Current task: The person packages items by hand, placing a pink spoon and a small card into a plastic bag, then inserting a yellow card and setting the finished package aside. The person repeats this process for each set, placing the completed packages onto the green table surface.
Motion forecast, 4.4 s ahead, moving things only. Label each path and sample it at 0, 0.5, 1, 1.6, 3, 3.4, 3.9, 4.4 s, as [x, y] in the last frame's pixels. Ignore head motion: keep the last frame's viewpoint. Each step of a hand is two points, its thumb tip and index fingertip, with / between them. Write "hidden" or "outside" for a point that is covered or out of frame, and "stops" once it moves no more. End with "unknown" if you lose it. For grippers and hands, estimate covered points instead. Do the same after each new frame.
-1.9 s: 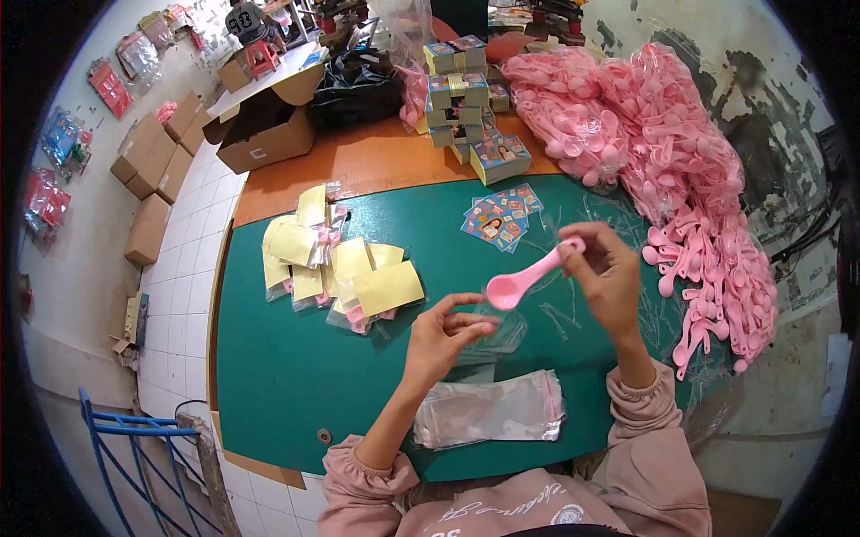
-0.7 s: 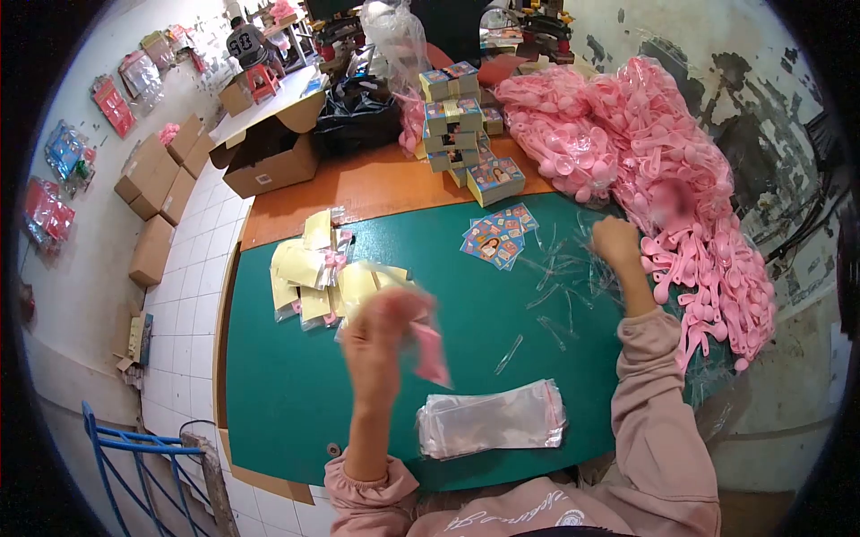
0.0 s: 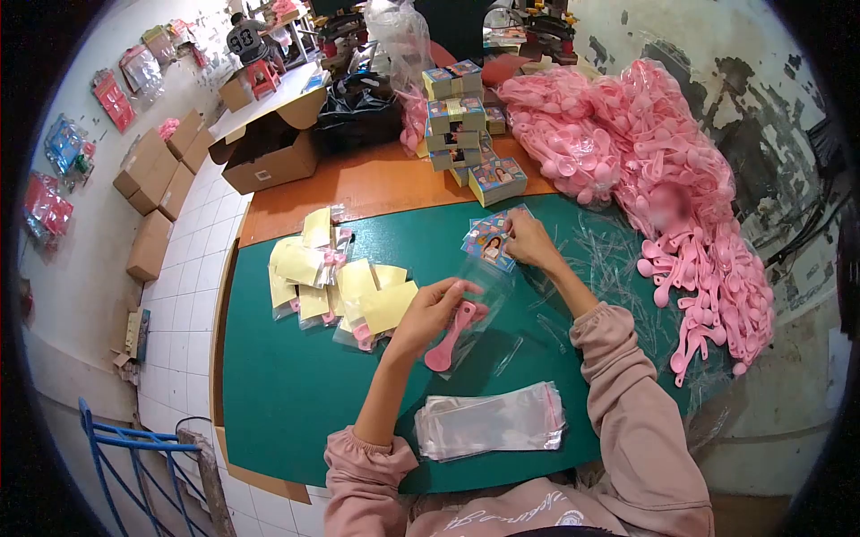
pink plastic spoon: [451, 337] [458, 344] [459, 346] [471, 365] [514, 316] [503, 328] [490, 341] hidden
clear plastic bag: [469, 320] [475, 333] [477, 332] [496, 348] [499, 311] [487, 309] [479, 320] [482, 318]
blue picture card with yellow back: [489, 236] [520, 280] [523, 281] [516, 329] [490, 291] [483, 297] [478, 307] [482, 305]
left hand: [460, 282]/[477, 294] [476, 292]/[492, 304] [480, 296]/[493, 305] [504, 322]/[506, 304] [468, 340]/[453, 311] [480, 361]/[459, 324] [471, 354]/[456, 318] [478, 364]/[477, 334]
right hand: [507, 248]/[509, 227] [537, 271]/[518, 252] [545, 269]/[526, 250] [521, 320]/[501, 296] [519, 332]/[517, 309] [506, 374]/[503, 358] [506, 388]/[509, 376] [498, 376]/[497, 360]

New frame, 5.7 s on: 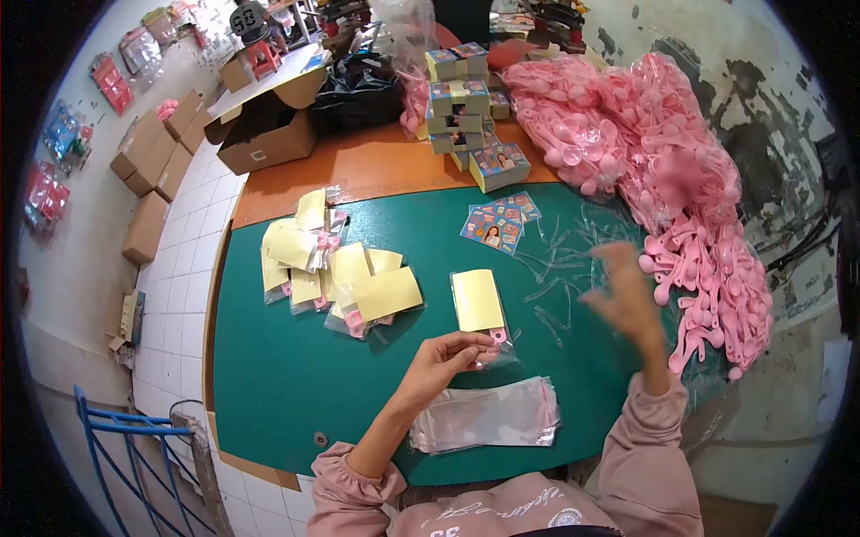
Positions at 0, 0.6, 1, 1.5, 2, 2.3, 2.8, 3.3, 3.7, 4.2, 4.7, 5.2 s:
clear plastic bag: [481, 313] [487, 304] [482, 302] [475, 304] [330, 229] [298, 225] stops
blue picture card with yellow back: [477, 299] [485, 297] [480, 296] [474, 296] [330, 224] [298, 220] stops
pile of packages with yellow cards: [333, 267] [333, 267] [333, 267] [333, 267] [296, 249] [268, 248] [269, 255] stops
blue picture card with yellow back: [490, 231] [490, 231] [490, 231] [490, 231] [490, 231] [490, 231] [503, 263] [510, 263] [550, 290] [544, 321] [531, 354] [504, 342]
clear plastic bag: hidden hidden hidden hidden hidden [490, 414] [490, 414] [498, 401] [493, 394] [482, 378] [506, 375] [511, 339]
left hand: [477, 348]/[489, 338] [477, 356]/[473, 348] [472, 344]/[461, 341] [454, 337]/[453, 308] [351, 287]/[339, 254] [337, 288]/[313, 254] [509, 406]/[508, 377] [505, 378]/[506, 363] [501, 372]/[499, 361] [493, 347]/[487, 328] [511, 351]/[516, 333] [493, 334]/[494, 335]
right hand: [595, 294]/[601, 265] [512, 347]/[511, 339] [506, 331]/[513, 328] [509, 333]/[506, 311] [589, 291]/[583, 283] [634, 249]/[627, 241] [522, 279]/[516, 259] [530, 271]/[527, 256] [562, 289]/[561, 273] [572, 313]/[570, 284] [545, 342]/[546, 322] [582, 333]/[573, 316]

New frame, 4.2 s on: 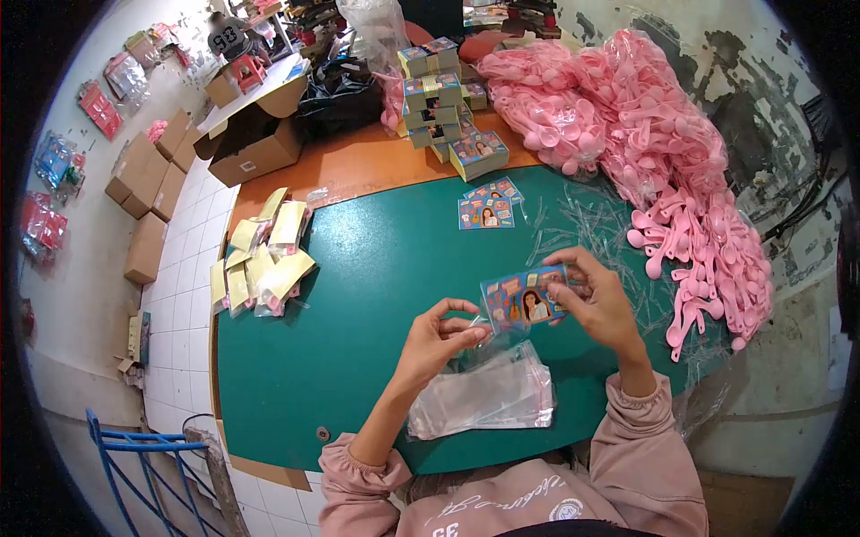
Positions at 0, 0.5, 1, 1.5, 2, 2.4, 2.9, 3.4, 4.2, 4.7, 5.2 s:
blue picture card with yellow back: [525, 298] [515, 332] [489, 323] [468, 307] [472, 315] [468, 333] [470, 334] [469, 342] [467, 350] [468, 335] [472, 318]
clear plastic bag: [470, 360] [491, 354] [495, 319] [468, 308] [472, 314] [472, 330] [474, 331] [473, 336] [471, 343] [473, 328] [473, 299]
pink plastic spoon: hidden hidden hidden [654, 233] [603, 209] [517, 295] [518, 300] [515, 306] [508, 308] [508, 278] [483, 278]
left hand: [480, 329]/[473, 311] [497, 331]/[502, 313] [478, 315]/[481, 317] [449, 289]/[460, 290] [458, 298]/[463, 300] [468, 310]/[469, 306] [471, 313]/[475, 308] [473, 311]/[479, 306] [481, 308]/[490, 296] [483, 283]/[490, 287] [467, 255]/[486, 268]
right hand: [553, 288]/[549, 259] [529, 320]/[528, 299] [566, 307]/[556, 292] [653, 235]/[654, 223] [618, 221]/[611, 211] [537, 283]/[527, 279] [537, 289]/[529, 285] [533, 295]/[525, 291] [524, 298]/[516, 295] [521, 270]/[524, 255] [505, 256]/[503, 238]

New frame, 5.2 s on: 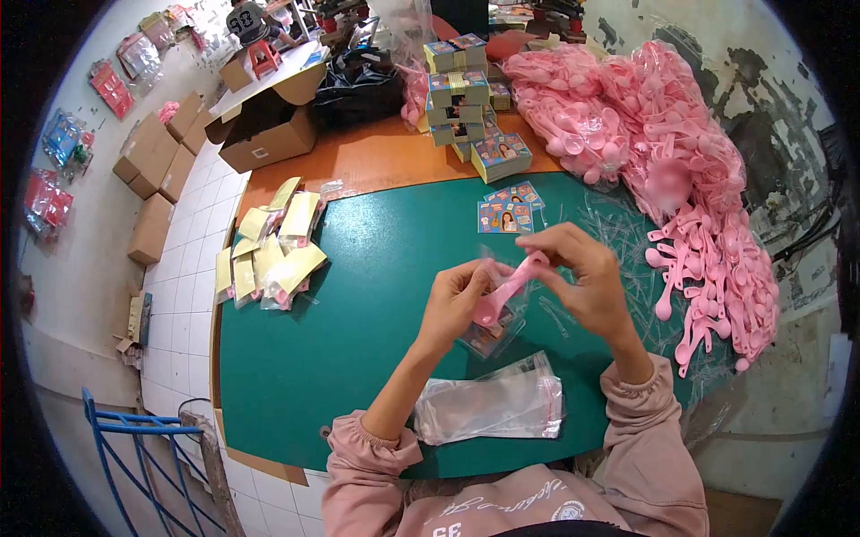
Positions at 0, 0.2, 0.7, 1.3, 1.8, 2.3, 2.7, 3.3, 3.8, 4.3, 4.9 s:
blue picture card with yellow back: [492, 328] [492, 330] [472, 272] [487, 318] [483, 298] [487, 272] [488, 274] [489, 275] [523, 275] [517, 270] [452, 250]
clear plastic bag: [494, 309] [496, 312] [472, 271] [494, 294] [486, 283] [492, 300] [491, 297] [492, 299] [515, 261] [501, 263] [477, 249]
pink plastic spoon: [508, 289] [500, 294] [479, 270] [495, 308] [487, 298] [494, 308] [494, 308] [496, 310] [503, 245] [495, 242] [485, 239]
left hand: [490, 263]/[508, 276] [491, 264]/[510, 277] [464, 250]/[488, 256] [477, 252]/[499, 257] [448, 250]/[458, 239] [470, 335]/[476, 316] [473, 345]/[467, 308] [475, 338]/[468, 309] [524, 319]/[521, 287] [472, 285]/[492, 263] [469, 291]/[457, 260]
right hand: [532, 268]/[531, 249] [524, 277]/[529, 262] [609, 236]/[603, 229] [523, 288]/[523, 268] [517, 285]/[510, 271] [523, 352]/[514, 339] [489, 362]/[490, 346] [552, 341]/[556, 330] [611, 272]/[612, 253] [535, 305]/[537, 291] [525, 321]/[513, 307]

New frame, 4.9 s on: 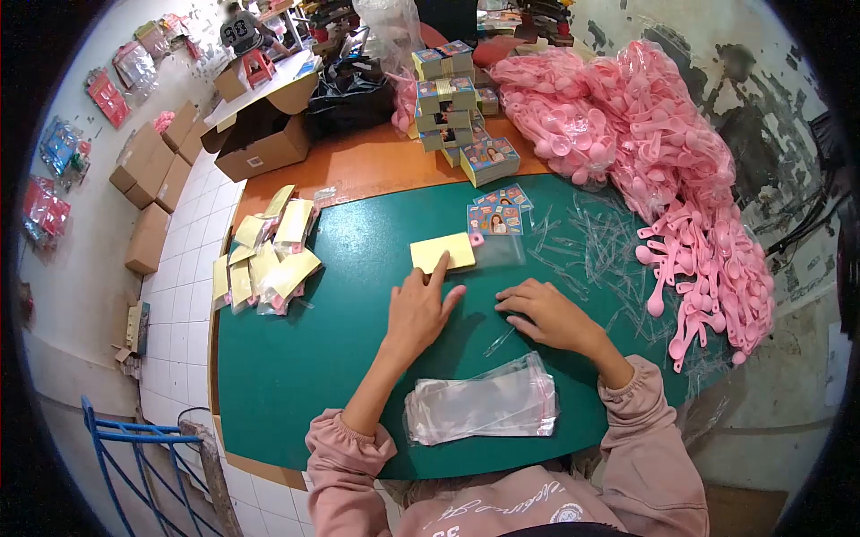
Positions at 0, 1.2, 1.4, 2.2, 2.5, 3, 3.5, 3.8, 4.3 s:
blue picture card with yellow back: [442, 252] [445, 255] [449, 257] [450, 274] [459, 274] [458, 284] [457, 285] [453, 288] [309, 270]
clear plastic bag: [466, 251] [450, 277] [457, 284] [456, 296] [467, 298] [462, 291] [459, 294] [455, 297] [314, 278]
pink plastic spoon: [474, 240] [464, 284] [467, 287] [466, 305] [478, 301] [481, 314] [480, 316] [469, 323] [334, 290]
left hand: [459, 292]/[448, 262] [445, 330]/[422, 291] [447, 333]/[425, 293] [444, 328]/[445, 313] [452, 332]/[449, 311] [457, 332]/[453, 329] [449, 322]/[435, 309] [432, 322]/[429, 301] [502, 381]/[494, 360]
right hand: [515, 320]/[504, 306] [466, 341]/[464, 330] [544, 283]/[542, 278] [476, 326]/[473, 313] [486, 321]/[493, 307] [488, 319]/[490, 318] [485, 310]/[492, 306] [508, 300]/[503, 291] [666, 260]/[662, 250]

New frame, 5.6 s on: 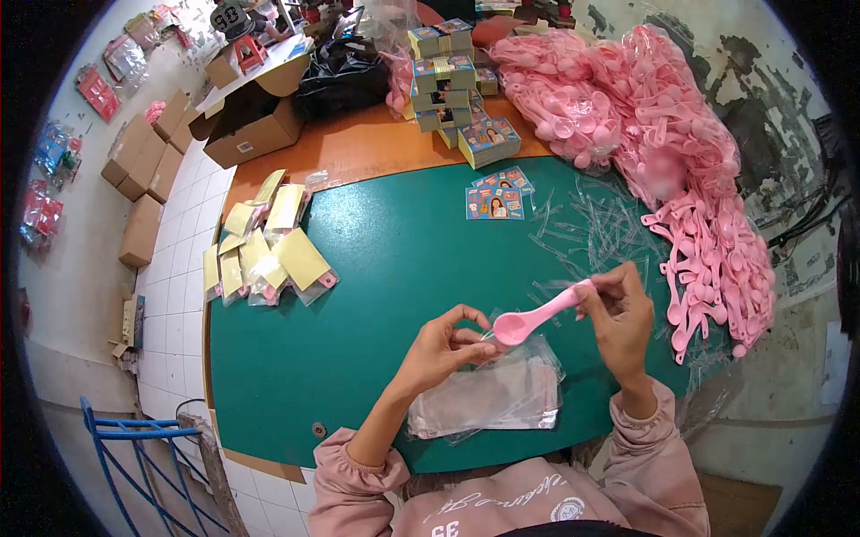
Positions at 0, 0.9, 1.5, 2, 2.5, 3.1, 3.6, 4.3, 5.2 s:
pink plastic spoon: [542, 313] [524, 332] [453, 322] [453, 295] [457, 303] [462, 318] [466, 324] [466, 333] [480, 325]
clear plastic bag: [494, 376] [518, 347] [443, 314] [455, 267] [464, 280] [476, 298] [481, 308] [483, 317] [497, 311]
blue picture card with yellow back: [494, 203] [494, 203] [494, 203] [490, 200] [502, 197] [527, 236] [526, 238] [537, 282] [503, 308]
left hand: [489, 345]/[484, 330] [512, 343]/[516, 348] [416, 302]/[461, 268] [441, 236]/[465, 237] [457, 244]/[478, 245] [476, 259]/[492, 271] [484, 267]/[499, 278] [493, 279]/[504, 293] [451, 325]/[456, 299]
right hand: [579, 290]/[593, 287] [579, 291]/[579, 293] [644, 210]/[642, 201] [504, 218]/[499, 194] [511, 213]/[511, 186] [546, 252]/[539, 224] [547, 251]/[545, 220] [550, 261]/[537, 249] [532, 306]/[534, 299]

